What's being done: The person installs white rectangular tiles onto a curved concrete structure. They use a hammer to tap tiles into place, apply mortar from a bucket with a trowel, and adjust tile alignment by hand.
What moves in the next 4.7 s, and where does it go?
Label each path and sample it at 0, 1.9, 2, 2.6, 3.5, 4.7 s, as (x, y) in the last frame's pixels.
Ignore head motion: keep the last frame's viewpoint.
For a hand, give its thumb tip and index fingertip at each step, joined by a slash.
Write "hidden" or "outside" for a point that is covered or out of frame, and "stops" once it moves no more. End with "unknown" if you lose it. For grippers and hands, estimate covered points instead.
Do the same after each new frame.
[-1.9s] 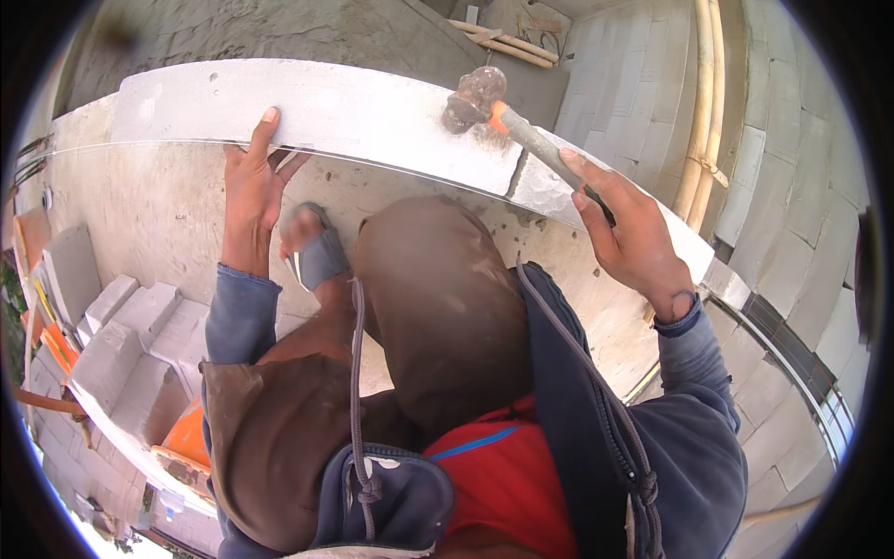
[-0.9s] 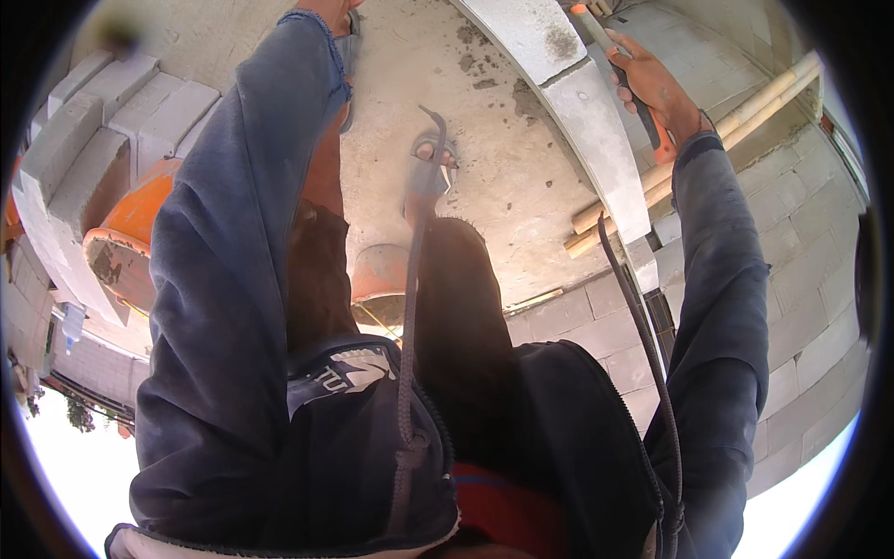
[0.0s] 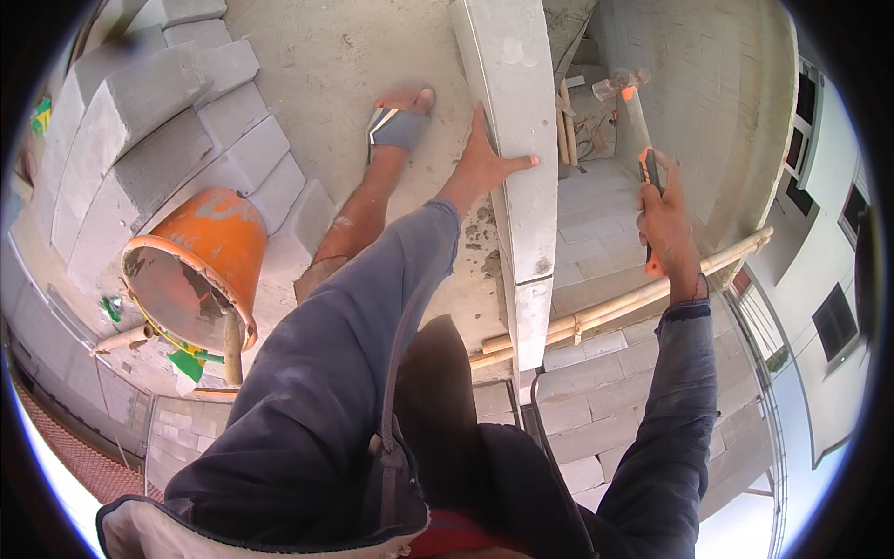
hammer with orange and black handle: (641, 143) outside outside (619, 24) (560, 102) (567, 117)
white rectangular block: (518, 119) (516, 99) (514, 99) (518, 110) (523, 125) (523, 121)
left hand: (536, 159)/(477, 105) (526, 155)/(479, 104) (525, 153)/(478, 102) (525, 154)/(475, 100) (531, 144)/(474, 85) (535, 144)/(479, 80)
right hand: (647, 182)/(651, 157) outside outside (616, 93)/(623, 77) (565, 150)/(562, 160) (569, 153)/(568, 169)

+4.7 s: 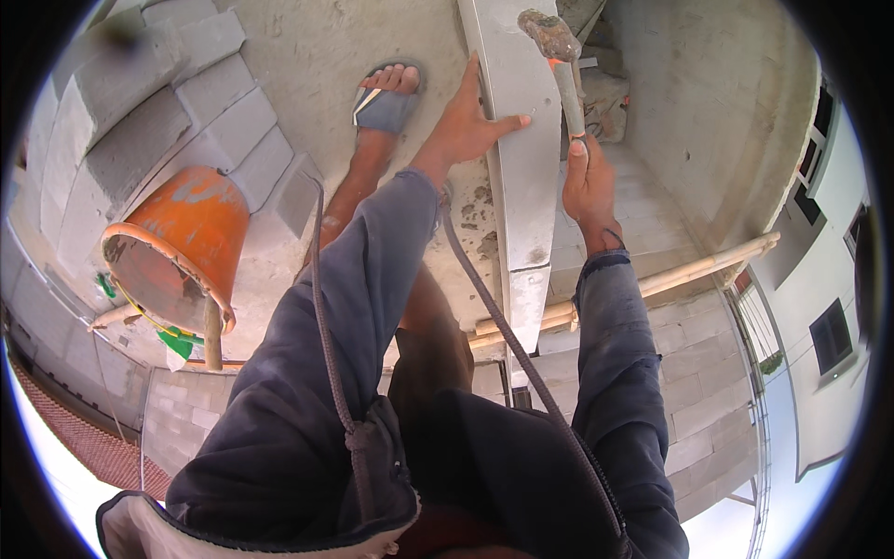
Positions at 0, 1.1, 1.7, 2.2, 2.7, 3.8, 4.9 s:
hammer with orange and black handle: (568, 95) (552, 165) (567, 192) (589, 220) (535, 271) (610, 33) (565, 54)
white rectangular block: (520, 98) (514, 165) (521, 192) (511, 180) (510, 173) (514, 75) (516, 104)
left hand: (532, 124)/(472, 52) (519, 183)/(489, 138) (529, 187)/(494, 143) (514, 122)/(484, 66) (518, 120)/(491, 71) (527, 104)/(469, 60) (528, 125)/(470, 80)
right hand: (570, 135)/(568, 152) (560, 206)/(562, 205) (564, 197)/(566, 190) (583, 250)/(575, 250) (540, 294)/(542, 293) (619, 48)/(602, 49) (576, 66)/(565, 57)

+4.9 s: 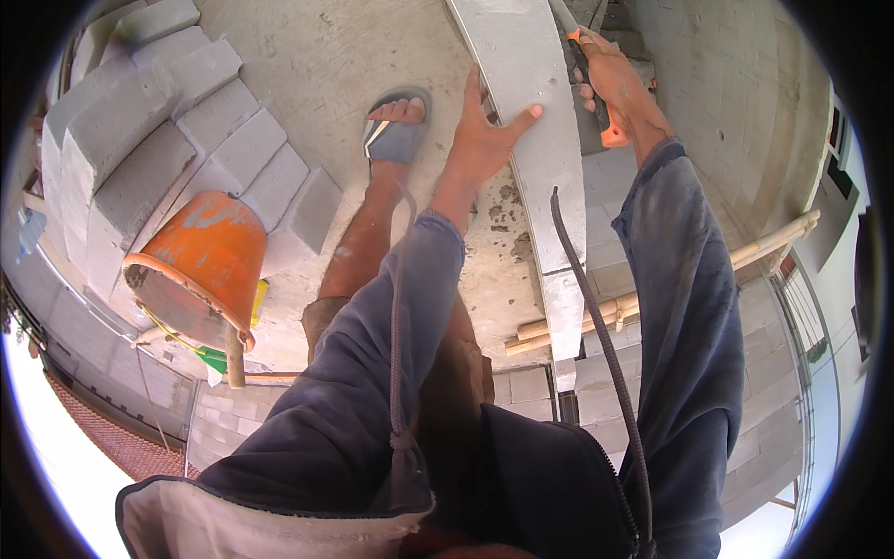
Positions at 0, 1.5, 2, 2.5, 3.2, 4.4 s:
hammer with orange and black handle: (573, 31) hidden hidden hidden (608, 217) (597, 181)
white rectangular block: (528, 91) (540, 88) (550, 149) (551, 158) (548, 169) (519, 126)
left hand: (542, 112)/(477, 72) (555, 150)/(496, 98) (552, 145)/(498, 89) (545, 144)/(492, 90) (548, 147)/(500, 101) (535, 179)/(501, 136)
right hand: (586, 41)/(575, 35) outside unknown

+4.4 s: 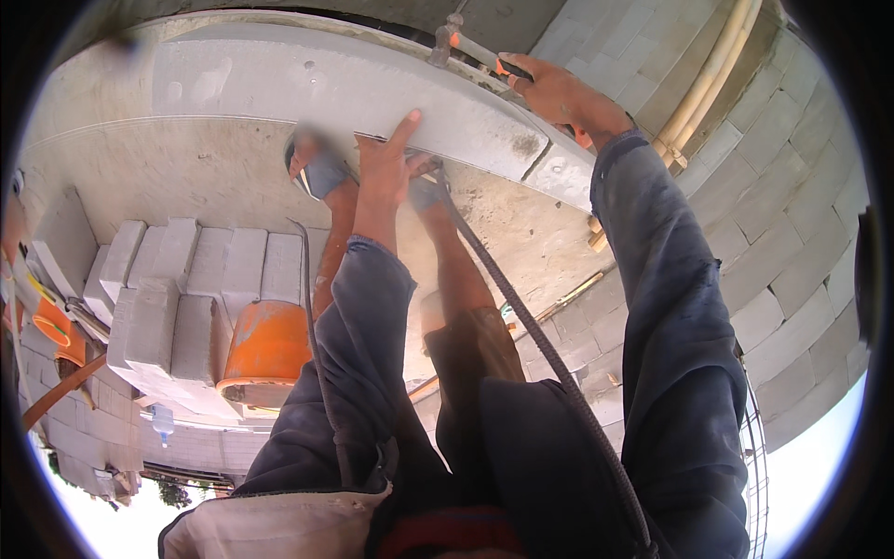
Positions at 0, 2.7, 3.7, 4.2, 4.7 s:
hammer with orange and black handle: (489, 59) hidden (540, 221) (540, 224) (534, 230)
white rectangular block: (363, 95) (411, 89) (363, 91) (391, 83) (347, 94)
left hand: (420, 117)/(379, 105) (390, 112)/(331, 119) (525, 150)/(522, 113) (531, 147)/(530, 115) (469, 154)/(504, 138)
right hand: (514, 78)/(512, 57) outside (510, 231)/(504, 238) (507, 226)/(497, 230) (506, 220)/(489, 223)

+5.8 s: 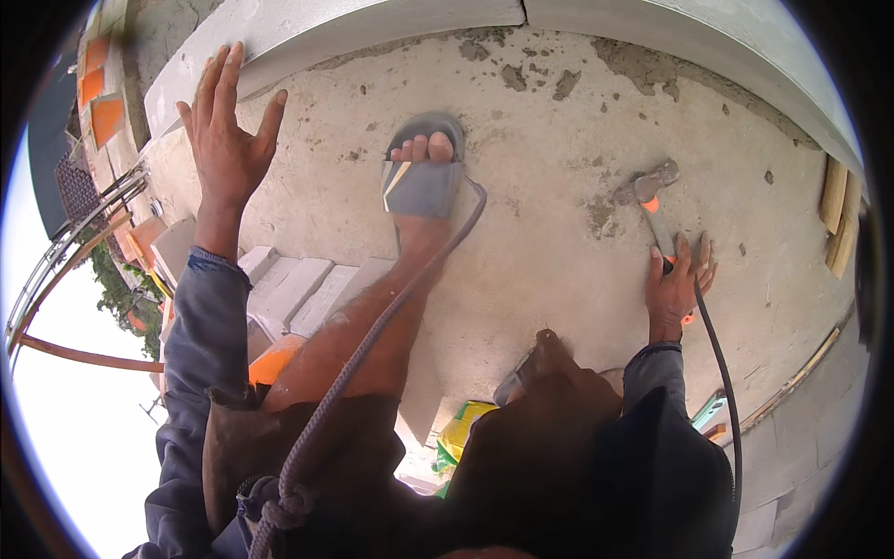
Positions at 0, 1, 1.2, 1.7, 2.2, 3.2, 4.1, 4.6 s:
hammer with orange and black handle: (659, 232) (647, 198) (644, 200) (741, 335) stops
white rectangular block: (300, 31) (303, 23) (332, 24) (348, 31) (265, 1) (301, 59) hidden hidden
left hand: (274, 92)/(245, 46) (250, 80)/(221, 66) (282, 55)/(245, 41) outside (372, 23)/outside (448, 35)/outside (781, 253)/(800, 247) (752, 256)/(771, 243)
right hand: (654, 247)/(681, 231) (656, 235)/(689, 228) (657, 232)/(688, 224) (652, 234)/(688, 228) (646, 238)/(688, 226) (625, 222)/(652, 206) (767, 338)/(767, 338) (782, 373)/(776, 381)

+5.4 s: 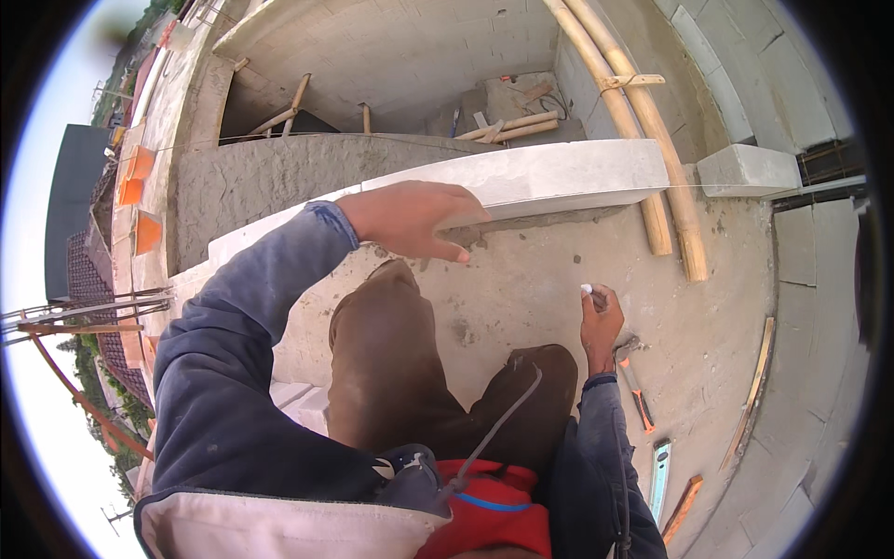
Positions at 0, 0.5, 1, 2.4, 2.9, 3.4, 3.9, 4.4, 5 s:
white rectangular block: (307, 224) (268, 246) (281, 230) stops
small white block chip: (587, 289) (411, 248) hidden hidden hidden hidden hidden hidden hidden
left hand: (463, 263)/(484, 218) (354, 245)/(349, 185) stops
right hand: (586, 292)/(591, 286) (407, 253)/(416, 249) (396, 249)/(399, 245) (387, 246)/(385, 246) (384, 249)/(384, 249) (375, 252)/(378, 255) (376, 252)/(383, 247) (373, 249)/(375, 251) (371, 250)/(371, 250)

